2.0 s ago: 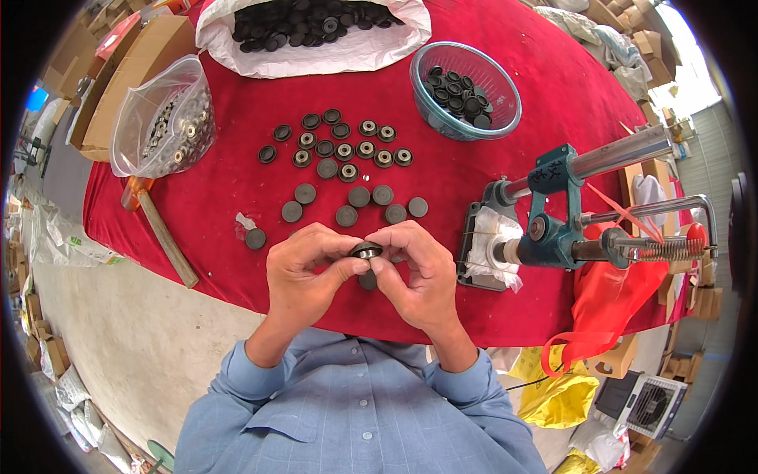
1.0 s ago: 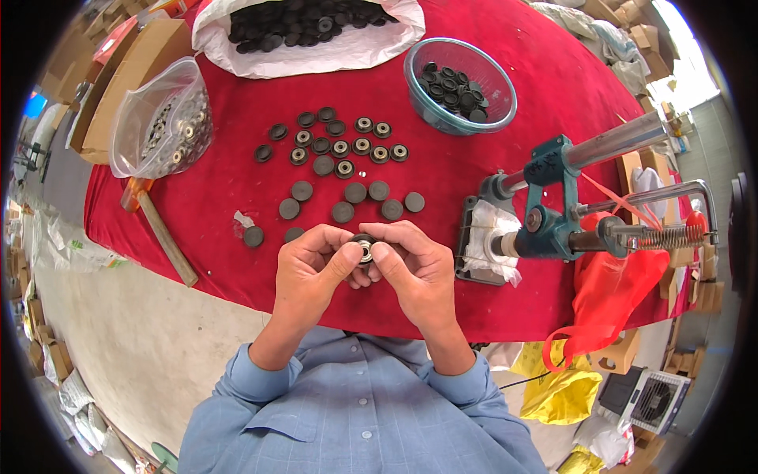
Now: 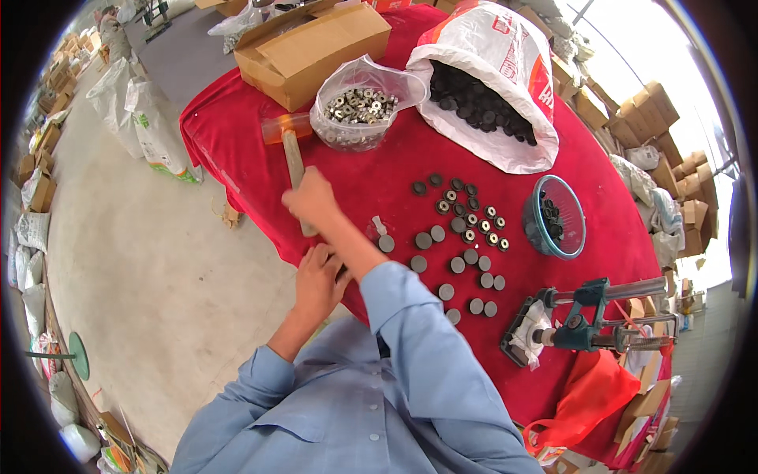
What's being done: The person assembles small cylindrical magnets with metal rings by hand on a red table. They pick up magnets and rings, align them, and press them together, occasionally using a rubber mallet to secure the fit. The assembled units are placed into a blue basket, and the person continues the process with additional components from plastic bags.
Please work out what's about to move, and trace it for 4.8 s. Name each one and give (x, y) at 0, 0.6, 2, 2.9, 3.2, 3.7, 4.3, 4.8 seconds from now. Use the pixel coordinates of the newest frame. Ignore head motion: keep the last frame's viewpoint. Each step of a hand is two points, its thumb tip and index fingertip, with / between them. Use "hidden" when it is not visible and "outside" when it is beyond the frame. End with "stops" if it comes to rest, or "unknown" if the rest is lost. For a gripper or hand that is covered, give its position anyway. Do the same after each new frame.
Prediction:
orange-headed mallet with wooden handle: (295, 166) (376, 246) (371, 220) (345, 214) stops
black cap with metal ring insert: (350, 259) (346, 244) (338, 249) (364, 281) (415, 279) (456, 286) (464, 292) (474, 319)
round black cap: (499, 282) (499, 282) (499, 282) (499, 282) (492, 281) (479, 292) (466, 292) (475, 314)
left hand: (351, 271)/(346, 253) (349, 266)/(317, 221) (339, 255)/(336, 242) (360, 278)/(365, 267) (409, 275)/(414, 268) (449, 287)/(453, 276) (456, 304)/(467, 284) (461, 319)/(475, 301)
right hand: (291, 195)/(303, 184) (399, 306)/(404, 258) (373, 279)/(382, 234) (457, 289)/(458, 276) (494, 286)/(502, 271) (475, 301)/(484, 280) (460, 304)/(477, 290) (471, 323)/(489, 305)

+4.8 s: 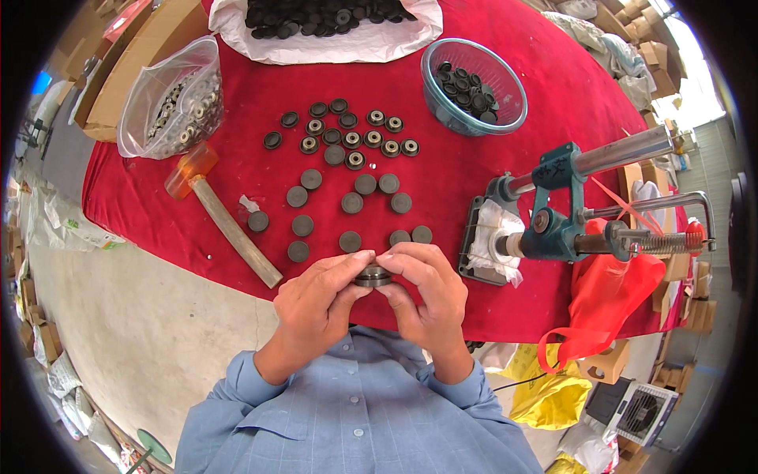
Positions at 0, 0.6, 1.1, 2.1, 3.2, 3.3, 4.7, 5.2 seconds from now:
black cap with metal ring insert: (372, 280) (367, 287) (434, 200) stops
round black cap: (372, 271) (367, 280) (434, 197) stops
round black cap: (272, 140) (272, 140) (272, 140) (268, 140) (293, 132) (293, 132) (310, 142) (312, 146)
round black cap: (348, 120) (348, 120) (348, 120) (348, 120) (348, 120) (348, 120) (345, 120) (351, 138)
round black cap: (332, 136) (332, 136) (332, 136) (336, 133) (354, 161) stops
left hand: (363, 279)/(364, 254) (361, 288)/(360, 270) (280, 277)/(265, 255) (273, 142)/(269, 127) (294, 139)/(297, 127) (295, 139)/(297, 126) (301, 171)/(309, 144) (300, 171)/(310, 147)
right hand: (377, 281)/(381, 256) (375, 287)/(375, 265) (440, 191)/(441, 180) (337, 138)/(344, 124) (364, 173)/(361, 165) (364, 175)/(361, 167) (342, 127)/(351, 115) (358, 136)/(354, 129)

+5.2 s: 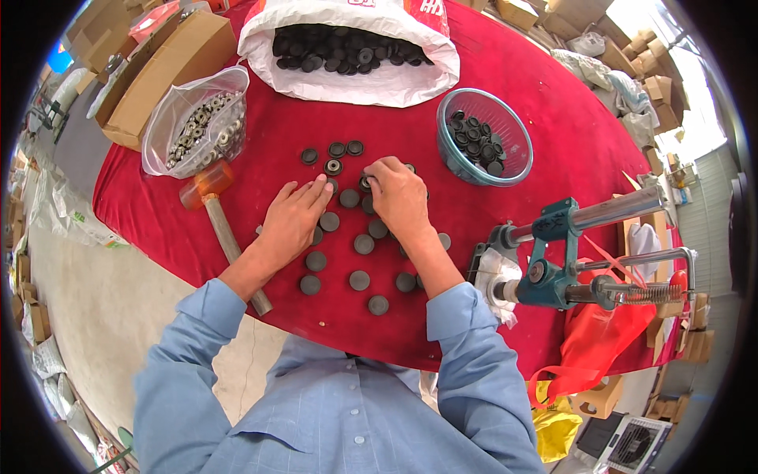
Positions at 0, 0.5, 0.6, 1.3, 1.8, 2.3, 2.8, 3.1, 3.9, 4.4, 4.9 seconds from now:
round black cap: (309, 156) (309, 156) (309, 156) (310, 157) (317, 161) (319, 160) (333, 163) stops
round black cap: (336, 149) (336, 149) (336, 149) (336, 149) (336, 149) (336, 149) (336, 149) (336, 149) (336, 149) (333, 149) (381, 167)
round black cap: (354, 148) (354, 148) (354, 148) (354, 148) (354, 148) (354, 148) (354, 148) (352, 147) (404, 183) (404, 193) (403, 192)
left hand: (316, 206)/(327, 184) (319, 208)/(328, 185) (320, 207)/(329, 183) (310, 166)/(312, 145) (317, 167)/(322, 150) (317, 164)/(322, 152) (324, 171)/(332, 158) (314, 182)/(336, 165) (317, 180)/(334, 163) (330, 153)/(330, 140) (373, 172)/(381, 161)
right hand: (374, 178)/(370, 171) (379, 205)/(369, 185) (379, 206)/(370, 184) (347, 194)/(341, 182) (335, 218)/(335, 187) (324, 215)/(326, 190) (373, 162)/(374, 151) (355, 150)/(359, 139) (407, 189)/(406, 181) (408, 212)/(401, 195) (404, 213)/(400, 199)

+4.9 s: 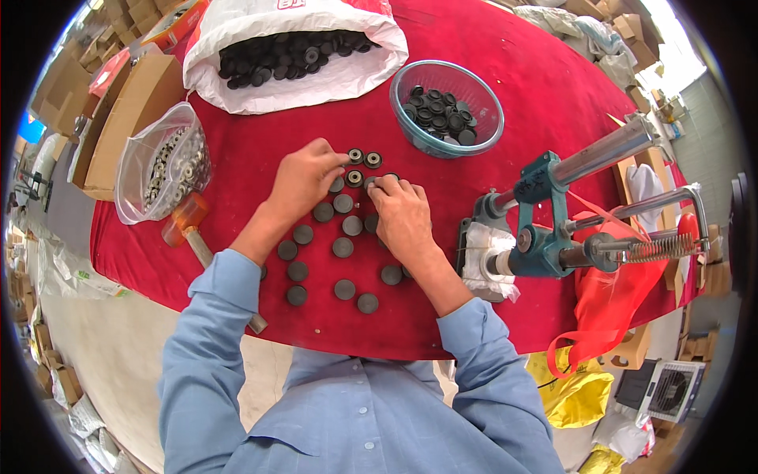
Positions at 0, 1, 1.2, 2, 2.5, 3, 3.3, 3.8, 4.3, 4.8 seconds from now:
round black cap: (341, 165) (369, 189) stops
round black cap: hidden hidden hidden hidden (344, 146) (354, 151) (355, 156) stops
round black cap: hidden hidden hidden (378, 111) (393, 157) (395, 173) (386, 181) (384, 180) (383, 184) (388, 186)
left hand: (337, 170)/(343, 158) (351, 200)/(356, 181) (348, 202)/(354, 182) (346, 126)/(349, 120) (348, 137)/(347, 141) (356, 146)/(360, 139) (357, 151)/(358, 143) (356, 163)/(360, 153) (336, 179)/(356, 153) (333, 183)/(355, 157)
right hand: (379, 204)/(372, 191) (437, 122)/(444, 109) (419, 125)/(426, 106) (378, 116)/(373, 93) (385, 158)/(391, 153) (394, 172)/(393, 164) (387, 177)/(388, 169) (385, 192)/(383, 178) (393, 213)/(385, 184) (447, 114)/(446, 103)

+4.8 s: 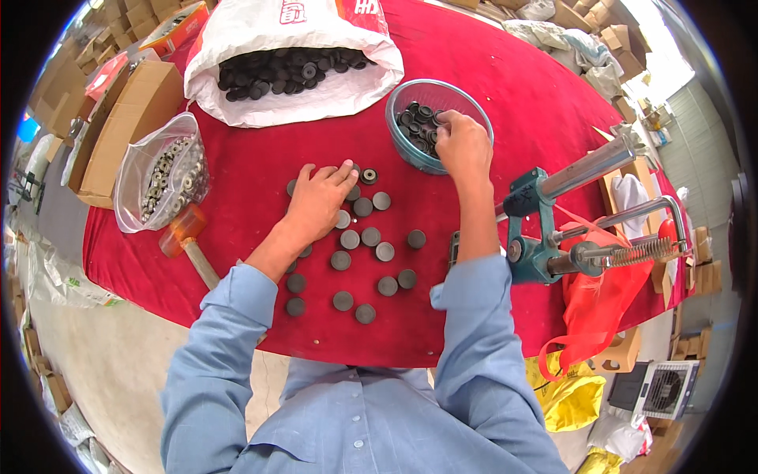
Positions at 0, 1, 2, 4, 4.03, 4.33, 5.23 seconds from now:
round black cap: hidden (376, 156) hidden (369, 179) stops
closed dark grey disc: (285, 263) (285, 263) (285, 263) (285, 263) (285, 263) (286, 263) (299, 241)
closed dark grey disc: (296, 283) (296, 283) (296, 283) (296, 283) (296, 283) (296, 282) (299, 260)
closed dark grey disc: (295, 307) (295, 307) (295, 307) (295, 307) (295, 307) (298, 307) (311, 268)
closed dark grey disc: (365, 314) (365, 314) (365, 314) (365, 314) (365, 314) (362, 311) (346, 256)
closed dark grey disc: (387, 286) (387, 286) (387, 286) (387, 286) (387, 286) (383, 286) (364, 249)
left hand: (328, 198)/(350, 172) (335, 203)/(352, 172) (335, 199)/(354, 172) (298, 309)/(256, 262) (304, 314)/(256, 263) (324, 311)/(272, 255) (358, 195)/(360, 163)
right hand: (438, 131)/(437, 120) (390, 149)/(384, 139) (374, 184)/(373, 167) (380, 194)/(387, 167) (379, 206)/(395, 175) (358, 318)/(398, 245) (414, 212)/(409, 194)

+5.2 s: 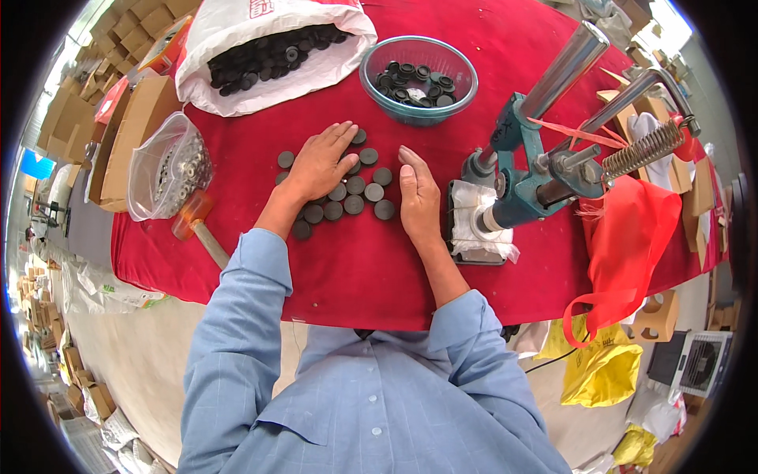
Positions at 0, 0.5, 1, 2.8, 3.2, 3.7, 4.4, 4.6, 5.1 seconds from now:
left hand: (353, 158)/(352, 128) (365, 227)/(378, 198) (369, 240)/(381, 206) (321, 265)/(307, 226) (308, 250)/(289, 214) (306, 248)/(284, 216) (296, 233)/(281, 202) (291, 216)/(276, 184) (289, 211)/(279, 182)
right hand: (407, 166)/(402, 150) (411, 166)/(401, 156) (415, 165)/(403, 156) (411, 168)/(396, 164) stops

